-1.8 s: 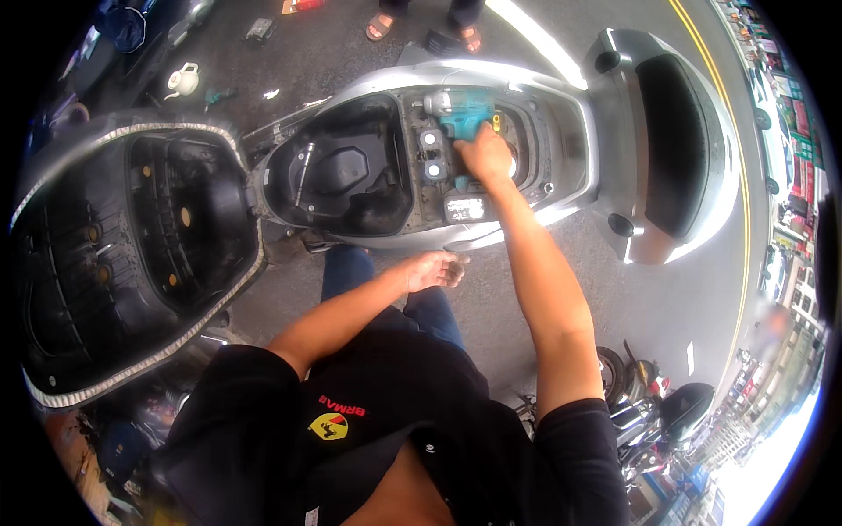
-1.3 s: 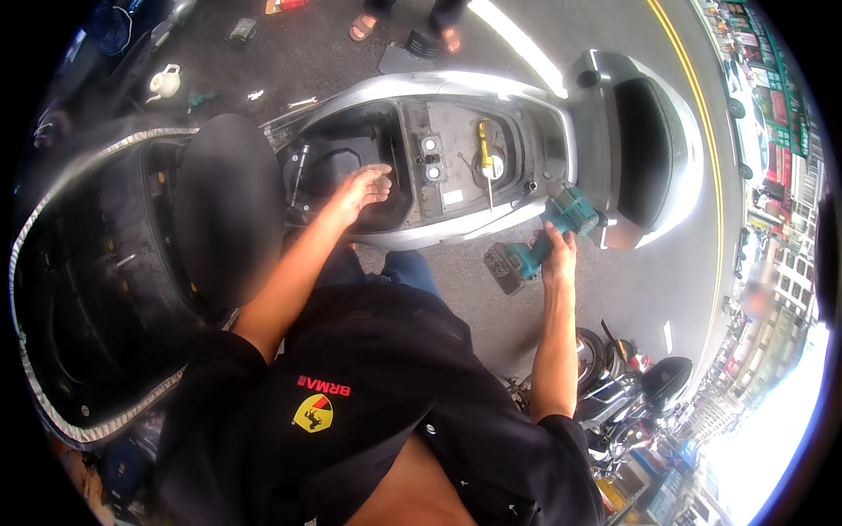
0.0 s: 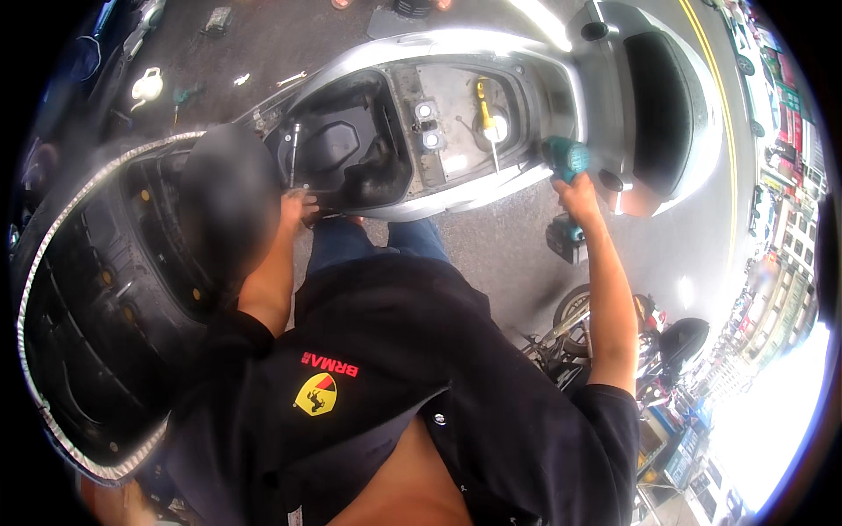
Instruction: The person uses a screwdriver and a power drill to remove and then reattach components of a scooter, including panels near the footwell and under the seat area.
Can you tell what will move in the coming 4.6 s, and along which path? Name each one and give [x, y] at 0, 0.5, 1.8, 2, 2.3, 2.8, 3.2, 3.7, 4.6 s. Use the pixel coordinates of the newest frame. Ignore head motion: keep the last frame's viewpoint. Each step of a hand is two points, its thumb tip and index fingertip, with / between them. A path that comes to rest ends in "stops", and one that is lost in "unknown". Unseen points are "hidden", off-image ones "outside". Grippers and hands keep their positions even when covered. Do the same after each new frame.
teal cordless impact drill: [568, 187] [566, 184] [556, 103] [553, 101] [559, 101] [554, 98] [553, 105] [554, 98] [487, 208]
left hand: [304, 188]/[305, 187] [306, 189]/[306, 186] [509, 58]/[528, 51] [499, 30]/[491, 25] [497, 34]/[473, 39] [490, 33]/[472, 37] [510, 75]/[518, 60] [518, 74]/[525, 60] [301, 148]/[295, 150]
right hand: [556, 181]/[565, 181] [555, 182]/[561, 180] [538, 97]/[548, 107] [536, 97]/[546, 107] [539, 98]/[548, 107] [537, 96]/[542, 102] [529, 95]/[531, 94] [540, 93]/[546, 95] [483, 226]/[480, 216]

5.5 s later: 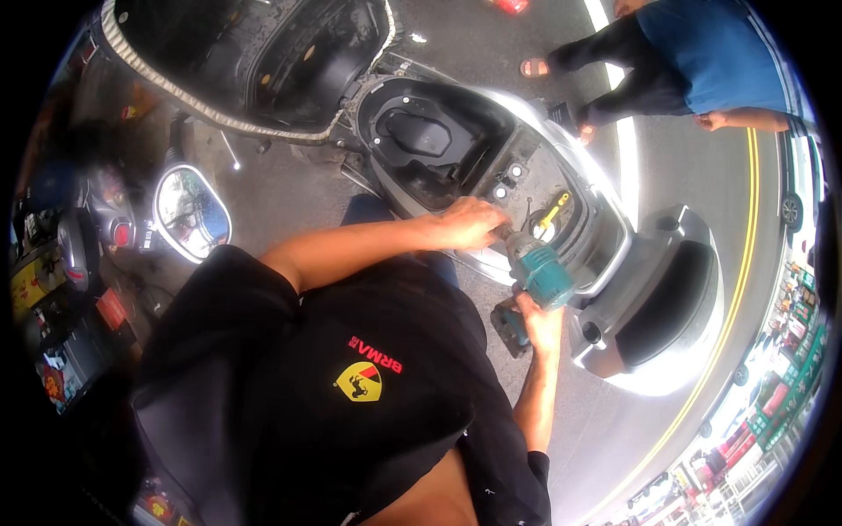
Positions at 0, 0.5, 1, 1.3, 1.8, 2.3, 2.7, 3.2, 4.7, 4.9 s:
teal cordless impact drill: [534, 283] [542, 305] [562, 309] [577, 299] [587, 276] [591, 262] [591, 261] [608, 241] [613, 228] [610, 226]
metal socket extension bar: [484, 224] [492, 212] [500, 201] [503, 196] [502, 193] [500, 190] [500, 188] [522, 171] stops
left hand: [490, 240]/[505, 221] [505, 252]/[524, 240] [531, 248]/[547, 244] [542, 247]/[553, 239] [544, 233]/[555, 226] [549, 232]/[557, 224] [548, 228]/[558, 220] [563, 210]/[579, 197] stops
right hand: [520, 291]/[523, 279] [526, 315]/[531, 301] [540, 307]/[552, 294] [554, 302]/[563, 296] [565, 281]/[571, 273] [569, 268]/[577, 260] [577, 278]/[584, 259] [584, 246]/[593, 236] [588, 236]/[597, 228] [590, 235]/[599, 223]

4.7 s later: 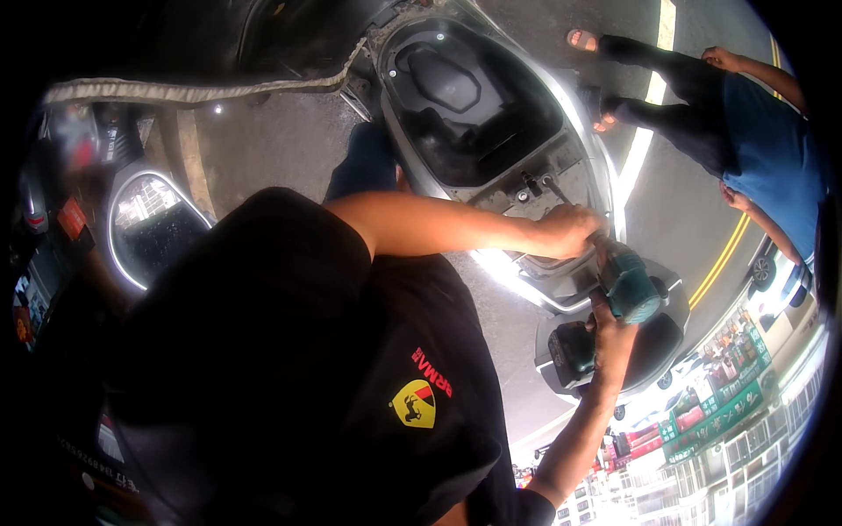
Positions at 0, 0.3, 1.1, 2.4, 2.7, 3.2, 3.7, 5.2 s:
teal cordless impact drill: [621, 295] [620, 291] [500, 72] [486, 49] [457, 77] [421, 79] [421, 77] [410, 172]
left hand: [584, 239]/[598, 231] [583, 238]/[597, 229] [480, 48]/[479, 41] [458, 38]/[454, 28] [428, 77]/[422, 63] [424, 75]/[405, 66] [424, 75]/[405, 64] [400, 149]/[430, 157]
right hand: [598, 293]/[607, 284] [599, 293]/[610, 281] [488, 85]/[493, 81] [479, 61]/[483, 53] [452, 89]/[456, 88] [430, 92]/[436, 65] [424, 94]/[433, 64] [424, 194]/[442, 171]

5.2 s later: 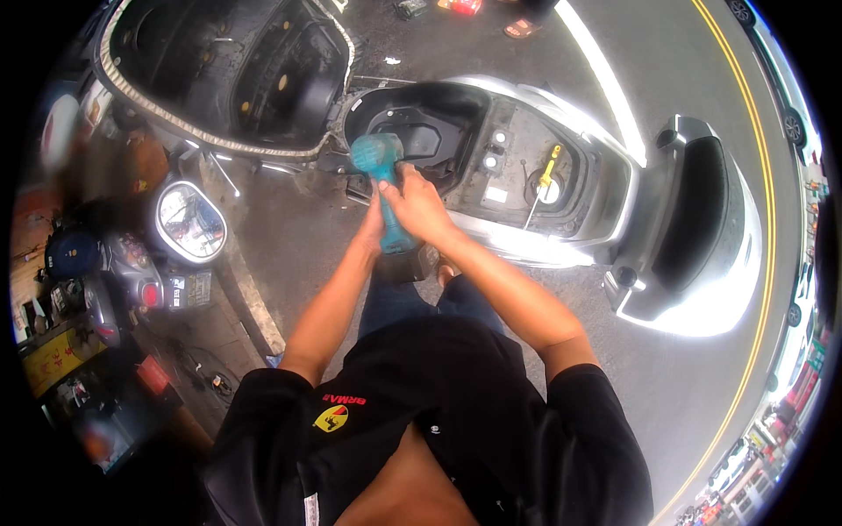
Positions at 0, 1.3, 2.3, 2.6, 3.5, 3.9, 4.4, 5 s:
teal cordless impact drill: [387, 191] [222, 325] [190, 209] [212, 201] [160, 168] hidden hidden hidden
yellow-handled screwdriver: [546, 175] [347, 267] [207, 177] [216, 159] [169, 150] hidden hidden hidden
left hand: [376, 182]/[408, 184] [220, 319]/[226, 320] [190, 204]/[192, 209] [212, 197]/[213, 204] [155, 164]/[161, 168] [139, 151]/[145, 158] [182, 45]/[187, 46] outside
right hand: [392, 190]/[405, 175] [370, 265]/[373, 266] [221, 183]/[226, 184] [221, 172]/[225, 171] [199, 122]/[205, 123] [201, 87]/[209, 88] [207, 101]/[213, 105] [208, 77]/[215, 84]

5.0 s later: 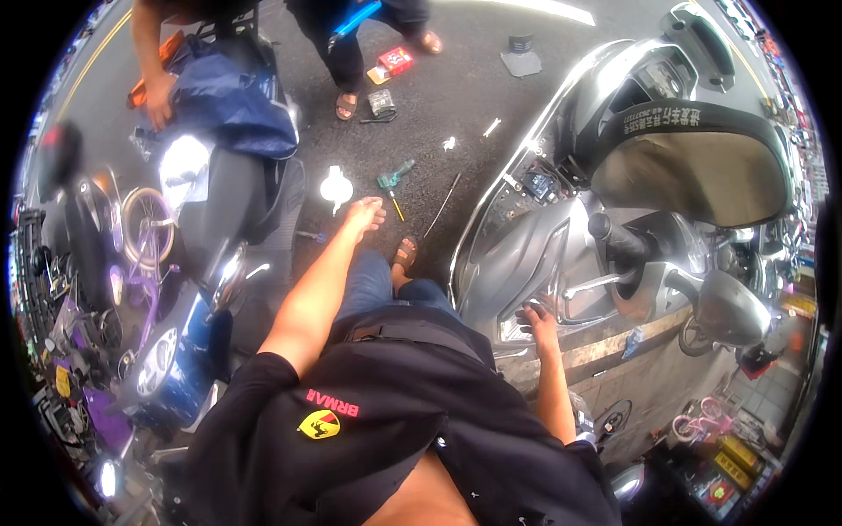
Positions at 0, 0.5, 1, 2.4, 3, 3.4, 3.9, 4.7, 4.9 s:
dark vented plastic battery cover panel: [521, 58] [521, 58] [521, 58] [518, 50] [527, 40] [565, 74] [527, 183] [555, 193] [556, 192]
left hand: [379, 203]/[381, 202] [416, 87]/[417, 90] [496, 102]/[497, 105] [509, 39]/[505, 28] [538, 23]/[536, 20] [577, 51]/[577, 51] [567, 158]/[566, 159] [551, 161]/[568, 161] [551, 161]/[569, 160]
right hand: [526, 310]/[523, 307] [540, 291]/[526, 291] [510, 302]/[514, 309] [529, 171]/[526, 178] [523, 171]/[521, 180] [529, 158]/[530, 166] [522, 217]/[520, 211] [554, 225]/[553, 235] [553, 223]/[553, 233]

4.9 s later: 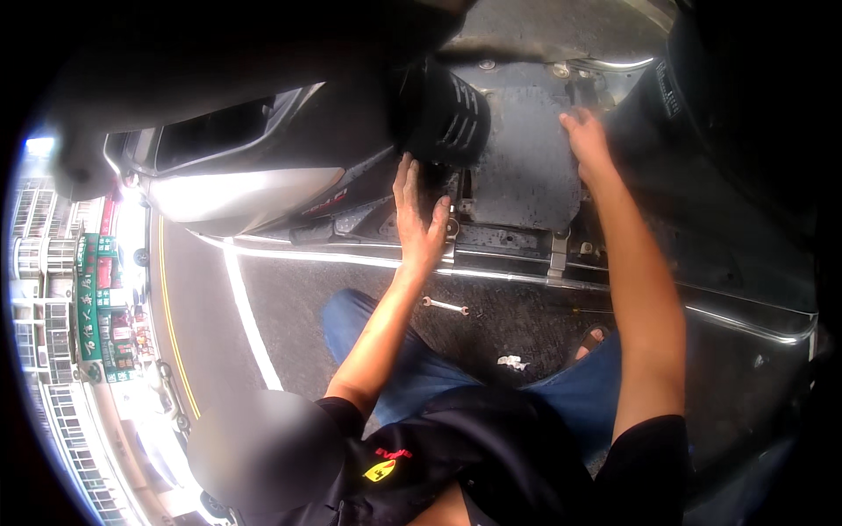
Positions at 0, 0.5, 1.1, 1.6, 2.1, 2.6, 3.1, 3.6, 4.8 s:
dark vented plastic battery cover panel: [500, 145] [507, 145] [489, 146] [481, 145] [489, 140] [484, 137] [485, 134] [483, 141] [495, 126]
left hand: [447, 199]/[415, 160] [446, 199]/[416, 163] [445, 201]/[422, 168] [498, 254]/[493, 209] [533, 237]/[538, 195] [512, 236]/[517, 196] [504, 232]/[491, 190] [495, 228]/[488, 191] [495, 254]/[494, 208]
right hand: [561, 117]/[570, 109] [563, 113]/[570, 104] [553, 114]/[567, 108] [543, 120]/[570, 111] [544, 119]/[566, 112] [451, 70]/[456, 66] [438, 57]/[444, 62] [444, 92]/[454, 80] [449, 63]/[465, 52]

